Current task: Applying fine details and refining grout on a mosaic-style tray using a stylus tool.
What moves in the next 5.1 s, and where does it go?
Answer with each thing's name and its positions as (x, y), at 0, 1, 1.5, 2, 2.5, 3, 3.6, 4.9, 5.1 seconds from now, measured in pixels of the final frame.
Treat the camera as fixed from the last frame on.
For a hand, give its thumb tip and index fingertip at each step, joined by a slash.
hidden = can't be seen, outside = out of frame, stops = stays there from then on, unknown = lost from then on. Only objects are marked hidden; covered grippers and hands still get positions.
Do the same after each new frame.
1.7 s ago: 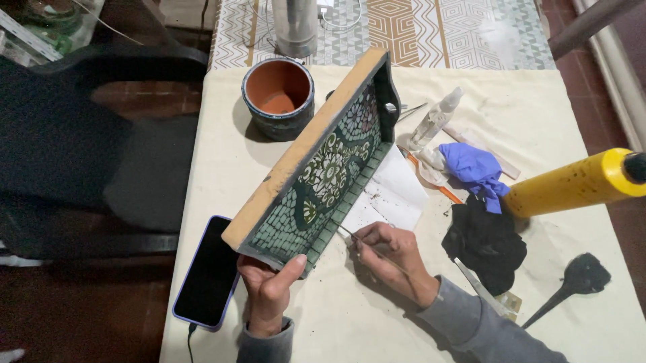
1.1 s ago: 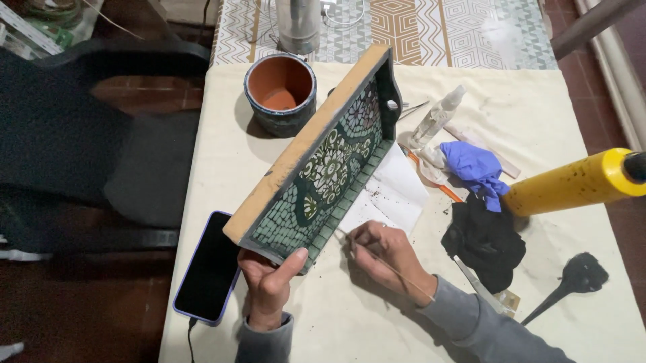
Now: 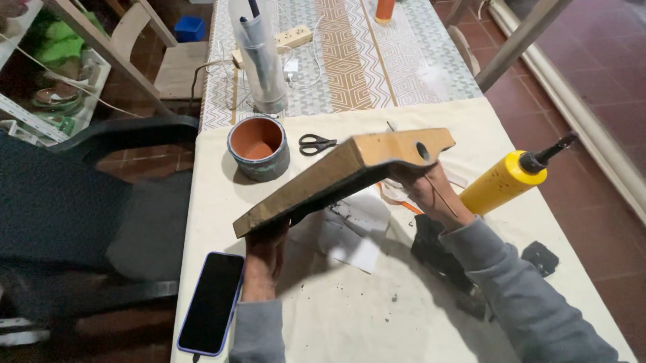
wooden tray with green mosaic: (338, 177) (378, 153) (371, 172) (369, 170) (369, 169) (367, 170) (369, 170) (355, 173) (356, 171)
thin wooden stylus stick: (436, 190) (476, 177) (441, 192) stops
left hand: (294, 210)/(277, 205) (324, 293)/(309, 252) (253, 274)/(204, 251) (252, 277)/(208, 251) (251, 275)/(208, 250) (254, 275)/(209, 249) (254, 269)/(205, 247) (254, 271)/(200, 246) (255, 269)/(199, 246)
right hand: (390, 168)/(391, 157) (428, 169)/(432, 170) (415, 161)/(409, 149) (415, 159)/(411, 154) (414, 158)/(412, 156) (411, 161)/(408, 153) (412, 161)/(407, 148) (411, 164)/(404, 140) (412, 162)/(405, 139)

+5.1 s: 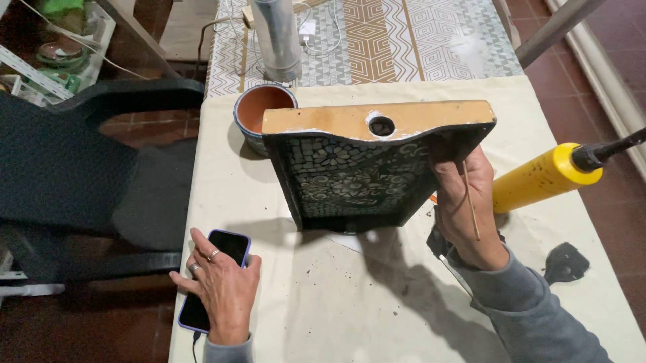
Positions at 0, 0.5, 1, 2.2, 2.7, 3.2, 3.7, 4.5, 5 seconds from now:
wooden tray with green mosaic: (368, 163) (368, 163) (376, 148) (355, 272) stops
thin wooden stylus stick: (469, 192) (471, 194) (535, 193) hidden (386, 285) (377, 286) (354, 267) (360, 271) (361, 269)
left hand: (252, 256)/(193, 230) (254, 259)/(191, 227) (288, 253)/(236, 231) (273, 290)/(275, 276) (275, 289)/(255, 275) (269, 286)/(257, 267) (271, 292)/(257, 275) stops
right hand: (439, 158)/(432, 127) (437, 162)/(434, 131) (506, 128)/(459, 116) (399, 293)/(382, 275) (364, 258)/(356, 231) (353, 262)/(359, 259) (344, 261)/(347, 258) (345, 266)/(351, 261) (343, 262)/(347, 256)

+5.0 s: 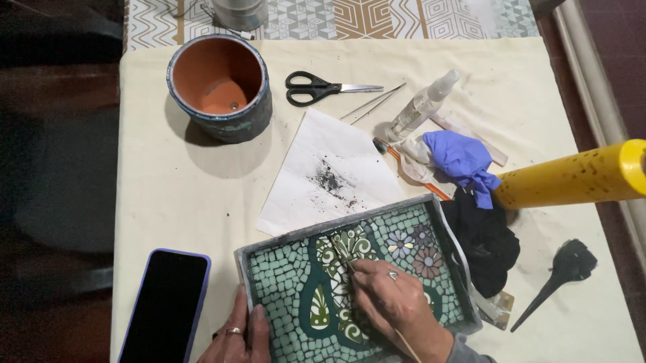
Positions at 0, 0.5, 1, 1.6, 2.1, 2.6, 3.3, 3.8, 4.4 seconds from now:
thin wooden stylus stick: (376, 300) (378, 302) (377, 302) (375, 301) (373, 303) (373, 304) (371, 303) (337, 300) (345, 303)
right hand: (354, 291)/(359, 284) (354, 288)/(362, 287) (353, 293)/(360, 286) (352, 290)/(359, 284) (352, 291)/(358, 286) (352, 289)/(360, 286) (351, 286)/(349, 281) (324, 296)/(319, 283) (324, 293)/(322, 283)

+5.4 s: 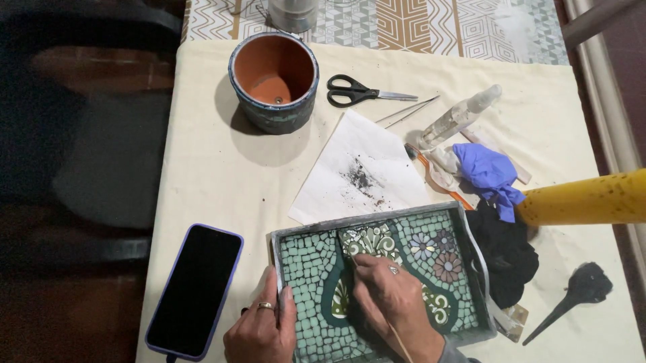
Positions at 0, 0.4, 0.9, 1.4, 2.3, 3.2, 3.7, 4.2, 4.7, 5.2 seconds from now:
right hand: (352, 286)/(358, 279) (352, 283)/(360, 283) (357, 278)/(359, 269) (356, 281)/(359, 263) (354, 294)/(364, 290) (353, 289)/(356, 281) (354, 292)/(366, 295) (357, 292)/(364, 289) (355, 290)/(358, 280) (366, 283)/(369, 278)

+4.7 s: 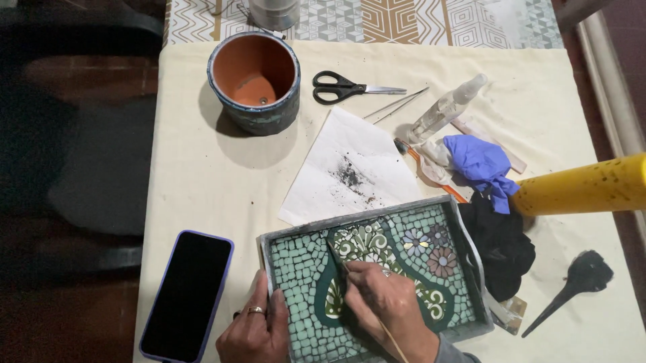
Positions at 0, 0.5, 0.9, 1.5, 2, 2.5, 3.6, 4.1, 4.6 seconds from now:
thin wooden stylus stick: (367, 304) (374, 302) (379, 301) (379, 303) (393, 320) hidden (277, 295) (272, 300) (278, 301)
left hand: (277, 301)/(260, 280) (278, 301)/(260, 281) (276, 303)/(259, 281) (275, 302)/(260, 278) (290, 302)/(255, 272) (356, 306)/(355, 326) (276, 341)/(271, 316) (278, 353)/(278, 334) (276, 352)/(275, 323)
right hand: (346, 289)/(348, 278) (358, 280)/(360, 276) (364, 274)/(367, 264) (364, 274)/(367, 270) (380, 299)/(387, 293) (388, 294)/(385, 281) (422, 286)/(411, 232) (403, 269)/(395, 215) (400, 276)/(388, 230)

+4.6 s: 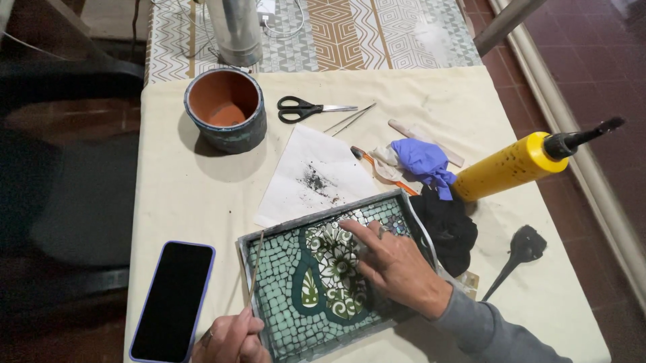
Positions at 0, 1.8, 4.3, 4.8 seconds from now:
thin wooden stylus stick: (252, 292) (245, 294) (218, 292) (201, 318)
left hand: (253, 336)/(252, 313) (251, 335)/(244, 322) (206, 340)/(192, 320) (187, 354)/(195, 329)
right hand: (363, 261)/(346, 220) (406, 262)/(400, 214) (424, 343)/(423, 302) (342, 336)/(307, 293)

